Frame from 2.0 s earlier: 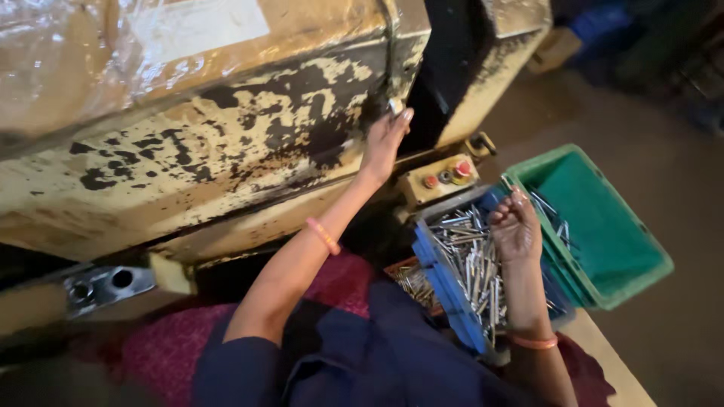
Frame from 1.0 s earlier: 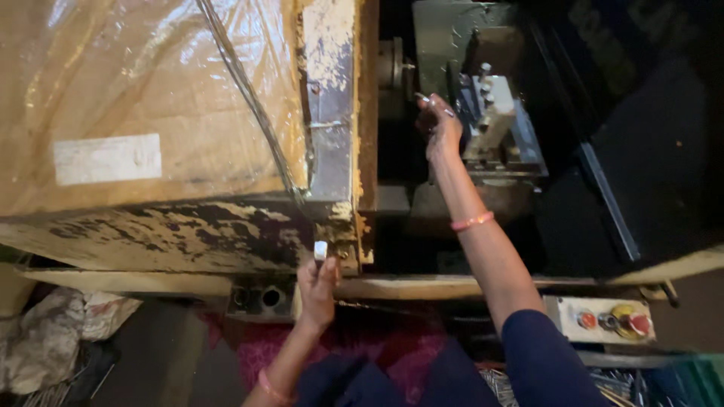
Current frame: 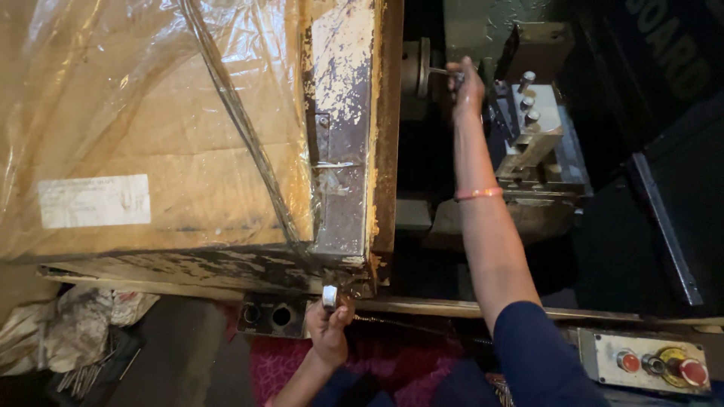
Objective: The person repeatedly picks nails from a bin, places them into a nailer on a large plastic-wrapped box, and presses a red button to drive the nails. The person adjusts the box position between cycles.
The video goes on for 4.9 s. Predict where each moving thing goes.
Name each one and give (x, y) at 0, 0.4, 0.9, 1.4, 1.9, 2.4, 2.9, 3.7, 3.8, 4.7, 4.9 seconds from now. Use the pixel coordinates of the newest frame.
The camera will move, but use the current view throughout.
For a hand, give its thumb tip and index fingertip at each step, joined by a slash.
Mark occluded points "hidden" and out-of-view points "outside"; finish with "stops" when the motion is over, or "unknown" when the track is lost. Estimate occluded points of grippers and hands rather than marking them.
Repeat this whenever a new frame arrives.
sliding machine door with plastic-wrapped cardboard top: (130, 158) (131, 177) (131, 177) (131, 177) (131, 177) (121, 158) (165, 176) (465, 234) (467, 228) (573, 156) (573, 156)
slim steel pin: (442, 71) hidden hidden hidden hidden (441, 56) hidden hidden hidden hidden hidden
slim steel pin: (459, 84) hidden hidden hidden hidden hidden (524, 217) hidden hidden hidden hidden
left hand: (344, 305)/(346, 313) (327, 318)/(322, 304) (258, 305)/(245, 300) (268, 314)/(258, 313) (259, 308)/(252, 308) (342, 292)/(320, 263) (370, 275)/(331, 247) (648, 380)/(613, 297) (669, 391)/(645, 298) (575, 241)/(592, 187) (495, 153)/(470, 78)
right hand: (467, 34)/(444, 49) (436, 51)/(445, 26) (452, 44)/(428, 46) (433, 55)/(434, 69) (430, 42)/(426, 59) (429, 85)/(420, 83) (515, 207)/(496, 197) (608, 344)/(627, 349) (612, 336)/(624, 341) outside (682, 132)/(716, 79)

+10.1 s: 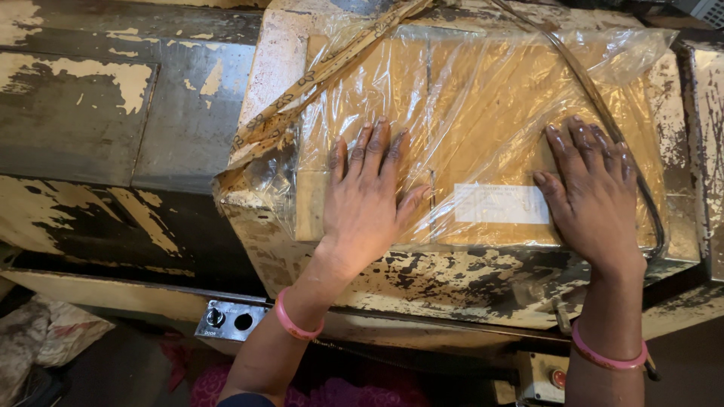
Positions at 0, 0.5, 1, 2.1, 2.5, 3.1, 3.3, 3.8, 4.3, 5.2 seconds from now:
sliding machine door with plastic-wrapped cardboard top: (462, 171) (462, 171) (462, 171) (462, 171) (462, 171) (462, 171) (462, 171) (422, 247) (372, 221) (159, 160)
slim steel pin: hidden hidden hidden hidden hidden hidden hidden outside outside (432, 200)
left hand: (424, 186)/(398, 130) (423, 187)/(397, 131) (423, 187)/(396, 131) (371, 210)/(356, 153) (396, 261)/(379, 204) (533, 357)/(534, 301) (576, 361)/(564, 313) (608, 330)/(598, 341) (552, 307)/(537, 315) (335, 296)/(329, 316)

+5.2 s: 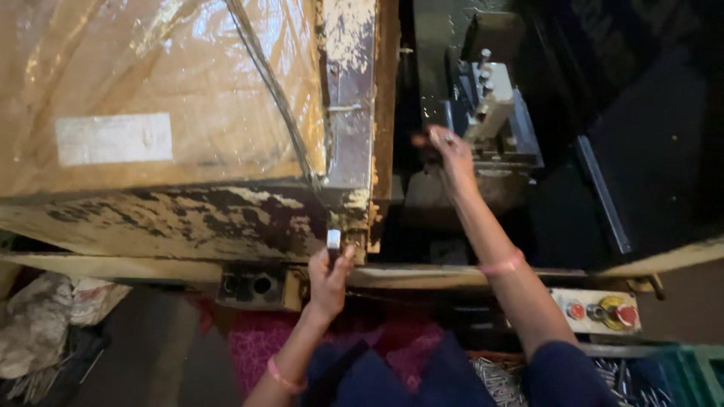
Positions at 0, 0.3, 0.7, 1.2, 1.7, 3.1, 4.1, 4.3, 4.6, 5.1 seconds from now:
sliding machine door with plastic-wrapped cardboard top: (130, 124) (131, 120) (131, 130) (131, 126) (133, 123) (108, 109) (108, 109) (98, 110) (93, 107) (372, 188)
slim steel pin: (405, 50) (405, 50) (419, 60) hidden hidden hidden hidden (404, 122) (448, 149) (555, 274)
slim steel pin: (442, 139) (425, 70) (450, 72) (405, 53) (404, 53) hidden (400, 45) (400, 45) (400, 45) hidden
black rotary switch knob: (231, 285) (231, 285) (231, 285) (231, 285) (231, 285) (220, 297) (221, 288) stops
left hand: (348, 251)/(344, 270) (348, 268)/(344, 282) (351, 288)/(348, 297) (341, 293)/(343, 300) (343, 296)/(349, 297) (245, 293)/(238, 269) (285, 274)/(277, 268) (333, 263)/(313, 242) (341, 252)/(301, 228) (446, 301)/(405, 248)
right hand: (437, 134)/(430, 128) (411, 59)/(412, 60) (451, 42)/(442, 42) (421, 42)/(406, 47) (411, 59)/(402, 62) (401, 54)/(398, 53) (390, 46)/(388, 50) (401, 82)/(380, 84) (458, 113)/(425, 113) (553, 279)/(532, 271)

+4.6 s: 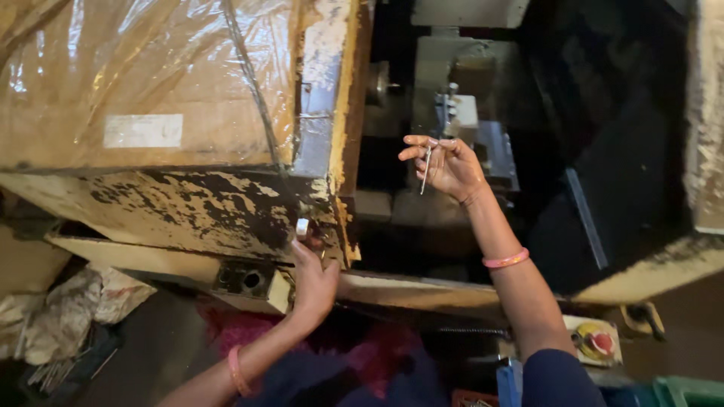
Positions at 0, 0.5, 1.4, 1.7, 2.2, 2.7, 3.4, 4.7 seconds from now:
sliding machine door with plastic-wrapped cardboard top: (147, 119) (344, 189) (429, 198) (410, 121) stops
slim steel pin: (425, 170) (528, 294) hidden hidden hidden hidden hidden hidden
left hand: (334, 261)/(301, 237) (422, 310)/(388, 257) (556, 329)/(569, 266) (478, 285)/(501, 251) (360, 133)/(332, 83) (368, 138)/(342, 89) stops
right hand: (439, 141)/(411, 141) (531, 301)/(512, 292) (552, 371)/(548, 352) (556, 369)/(546, 347) (532, 172)/(535, 150) (505, 120)/(530, 65) stops

